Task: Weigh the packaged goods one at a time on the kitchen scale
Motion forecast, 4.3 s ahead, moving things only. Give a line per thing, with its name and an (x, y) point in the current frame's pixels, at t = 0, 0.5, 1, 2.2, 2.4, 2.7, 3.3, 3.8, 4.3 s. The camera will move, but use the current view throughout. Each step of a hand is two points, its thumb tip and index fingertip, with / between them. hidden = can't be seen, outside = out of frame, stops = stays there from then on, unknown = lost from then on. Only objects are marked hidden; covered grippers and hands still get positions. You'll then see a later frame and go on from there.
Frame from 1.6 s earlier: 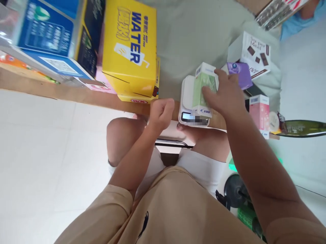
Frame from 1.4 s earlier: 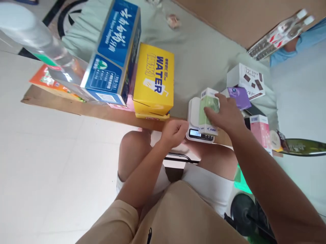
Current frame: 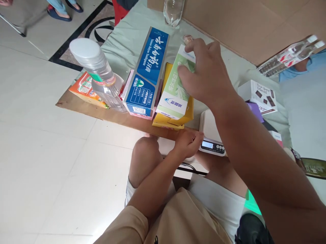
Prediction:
pink toothpaste box: (277, 138) (277, 138) (277, 138) (292, 141) (247, 128) (233, 121) (229, 120) stops
left hand: (204, 133)/(191, 143) (203, 131)/(192, 143) (249, 161)/(241, 157) (285, 195)/(281, 156) unknown
right hand: (181, 73)/(183, 54) (232, 105)/(231, 94) (285, 184)/(286, 180) (272, 171)/(268, 160) (244, 158)/(235, 147) (232, 147)/(226, 138) (239, 149)/(250, 138) (248, 157)/(250, 148) (242, 154)/(246, 144)

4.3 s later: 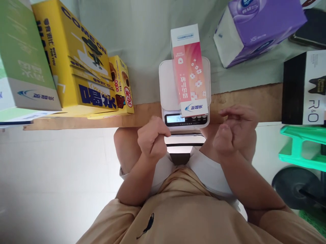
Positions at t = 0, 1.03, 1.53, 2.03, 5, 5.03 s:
pink toothpaste box: (189, 70) (175, 73) (138, 84) (135, 85) stops
left hand: (163, 128)/(169, 137) (173, 165)/(161, 118) (135, 158)/(125, 113) (116, 165)/(132, 141) (148, 153)/(149, 152) (146, 150)/(146, 153)
right hand: (222, 126)/(228, 107) (177, 125)/(173, 101) (148, 120)/(138, 103) (151, 119)/(146, 100) (251, 118)/(227, 105) (252, 119)/(228, 108)

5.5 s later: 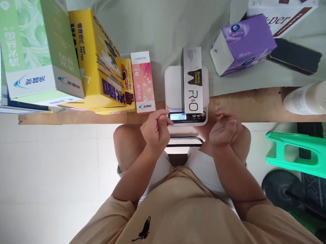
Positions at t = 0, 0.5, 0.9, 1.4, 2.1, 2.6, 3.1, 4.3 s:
black and silver R&O toothpaste box: (193, 80) (193, 80) (193, 80) (193, 85) (195, 89) (141, 73) (137, 74) (130, 70)
left hand: (163, 116)/(171, 113) (172, 121)/(175, 130) (188, 120)/(189, 101) (199, 139)/(202, 110) (177, 137)/(184, 141) (136, 132)/(149, 138) (131, 132)/(144, 138) (136, 129)/(149, 136)
right hand: (231, 122)/(212, 116) (223, 120)/(205, 116) (206, 113)/(206, 95) (200, 116)/(203, 96) (196, 112)/(207, 88) (146, 93)/(144, 63) (142, 90)/(140, 73) (140, 90)/(142, 72)

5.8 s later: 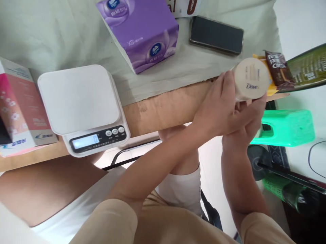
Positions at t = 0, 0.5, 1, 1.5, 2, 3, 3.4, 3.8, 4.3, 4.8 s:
Dove jar: (251, 80) hidden outside (39, 102) (54, 102) (54, 102) (54, 102) (54, 102) (54, 102) (25, 102)

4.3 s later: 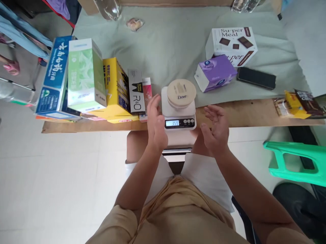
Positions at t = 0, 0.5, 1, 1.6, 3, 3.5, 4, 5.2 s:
Dove jar: (181, 94) (180, 92) (181, 83) (142, 62) stops
purple tissue pack: (215, 73) (215, 73) (215, 73) (215, 73) (215, 73) (216, 68) (198, 73) (180, 90)
left hand: (157, 114)/(160, 95) (168, 110)/(166, 85) (142, 109)/(153, 96) (119, 116)/(148, 134) (182, 97)/(182, 110) unknown
right hand: (201, 124)/(209, 107) (175, 106)/(181, 81) (170, 94)/(180, 72) (142, 78)/(140, 58) (231, 107)/(238, 102) (221, 71)/(227, 65) (214, 85)/(214, 72) (214, 114)/(210, 110)

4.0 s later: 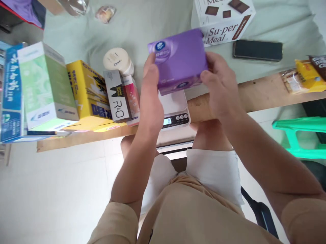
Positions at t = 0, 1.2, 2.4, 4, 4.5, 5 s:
purple tissue pack: (178, 61) (163, 85) (163, 85) (163, 85) (163, 85) hidden
left hand: (149, 62)/(164, 49) (148, 148)/(154, 149) (143, 141)/(146, 119) unknown
right hand: (200, 72)/(199, 55) (208, 106)/(204, 102) (203, 102)/(203, 92) outside (273, 133)/(261, 117) (314, 119)/(322, 106)

